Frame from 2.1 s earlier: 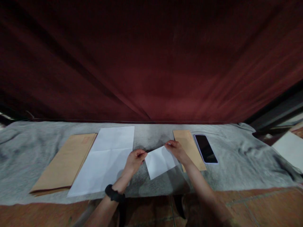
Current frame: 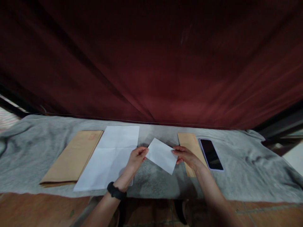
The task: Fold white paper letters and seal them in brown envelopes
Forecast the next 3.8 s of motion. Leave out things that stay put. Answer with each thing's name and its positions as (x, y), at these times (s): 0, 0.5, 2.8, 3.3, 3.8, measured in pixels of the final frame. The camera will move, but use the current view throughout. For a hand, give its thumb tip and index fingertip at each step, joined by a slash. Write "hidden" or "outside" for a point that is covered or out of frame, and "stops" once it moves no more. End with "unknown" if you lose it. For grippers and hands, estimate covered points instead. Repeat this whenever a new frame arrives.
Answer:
folded white paper letter: (162, 156) (165, 152) (168, 151) stops
brown envelope: (74, 155) (74, 155) (132, 143) (136, 146) (137, 153)
left hand: (149, 149)/(149, 152) (126, 147)/(123, 142) (139, 153)/(134, 150) (142, 155)/(137, 155) (150, 172)/(147, 157)
right hand: (173, 153)/(172, 152) (175, 150)/(174, 151) (155, 148)/(155, 149) (151, 153)/(149, 151) (155, 152)/(153, 151)

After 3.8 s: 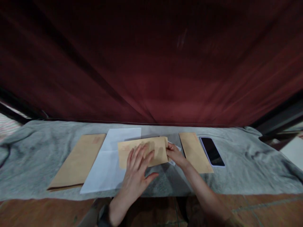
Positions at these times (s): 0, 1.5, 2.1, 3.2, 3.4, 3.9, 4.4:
folded white paper letter: (173, 151) (168, 149) (168, 140) (166, 151) (168, 149) (171, 144) (168, 150)
brown envelope: (143, 152) (139, 160) (131, 156) (128, 161) (128, 161) (131, 158) (132, 158)
left hand: (156, 170)/(152, 156) (143, 170)/(145, 145) (135, 166)/(135, 142) (131, 171)/(134, 146) (131, 171)/(134, 146) (135, 167)/(137, 143) (137, 166)/(140, 144)
right hand: (159, 151)/(157, 150) (169, 146)/(168, 144) (176, 141)/(175, 141) (174, 150)/(175, 146) (177, 147)/(176, 147) (179, 143)/(179, 146) (176, 148)/(177, 151)

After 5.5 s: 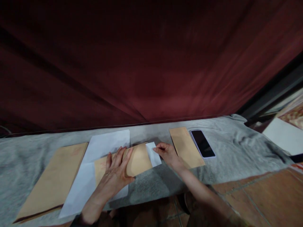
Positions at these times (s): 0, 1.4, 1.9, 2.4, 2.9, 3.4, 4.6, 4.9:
folded white paper letter: (153, 154) hidden (153, 147) (157, 153) (154, 160) (149, 167) hidden hidden
brown envelope: (124, 164) (129, 162) (128, 162) (147, 136) (146, 142) (145, 148) stops
left hand: (130, 173)/(131, 149) (135, 172)/(135, 149) (135, 171)/(135, 149) (143, 161)/(134, 148) (150, 162)/(135, 149) (141, 168)/(137, 151) (139, 172)/(149, 164) (140, 172)/(148, 163)
right hand: (153, 149)/(156, 153) (153, 153)/(152, 152) (152, 153)/(150, 151) (160, 148)/(162, 147) (155, 158)/(158, 156) unknown

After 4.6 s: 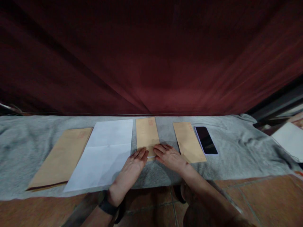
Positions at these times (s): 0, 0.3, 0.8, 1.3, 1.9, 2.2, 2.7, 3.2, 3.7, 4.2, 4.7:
left hand: (140, 161)/(150, 154) (141, 160)/(149, 153) (140, 161)/(149, 154) (145, 161)/(148, 155) (146, 156)/(149, 152) (149, 149)/(149, 139) (160, 131)/(158, 125) (153, 129)/(149, 123) (150, 149)/(147, 139) (148, 161)/(149, 148) (142, 162)/(153, 153)
right hand: (157, 158)/(153, 154) (156, 157)/(153, 154) (156, 157)/(154, 155) (155, 162)/(152, 154) (148, 145)/(147, 137) (148, 149)/(147, 138) (147, 149)/(145, 140) (147, 148)/(147, 138) (151, 146)/(149, 137) (157, 143)/(156, 134) (154, 144)/(153, 135)

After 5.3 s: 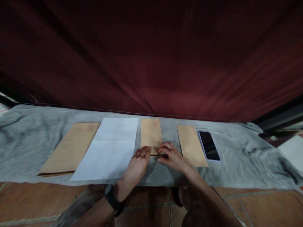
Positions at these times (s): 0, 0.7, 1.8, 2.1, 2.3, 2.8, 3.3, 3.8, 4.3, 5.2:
left hand: (146, 158)/(152, 150) (145, 157)/(152, 149) (160, 174)/(160, 161) unknown
right hand: (159, 159)/(158, 153) (162, 152)/(160, 153) (149, 166)/(145, 154) (146, 170)/(144, 155) (147, 169)/(146, 154) (153, 169)/(153, 153) (158, 170)/(160, 153) (160, 168)/(162, 153) (146, 173)/(148, 154) (156, 168)/(160, 151)

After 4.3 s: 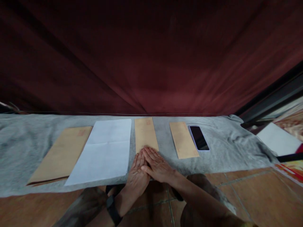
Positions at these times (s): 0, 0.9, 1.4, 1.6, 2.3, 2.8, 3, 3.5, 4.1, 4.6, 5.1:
left hand: (145, 167)/(148, 155) (150, 167)/(143, 153) (150, 165)/(150, 150) (150, 163)/(153, 150) (148, 164)/(149, 149) (149, 164)/(148, 150) (149, 163)/(148, 149) (147, 165)/(146, 150) (148, 148)/(146, 137) (148, 132)/(144, 125) (142, 147)/(135, 138)
right hand: (142, 169)/(143, 151) (152, 164)/(154, 148) (154, 163)/(155, 148) (155, 162)/(155, 148) (149, 165)/(148, 149) (148, 149)/(146, 141) (147, 142)/(147, 134) (143, 144)/(143, 134) (148, 148)/(146, 137) stops

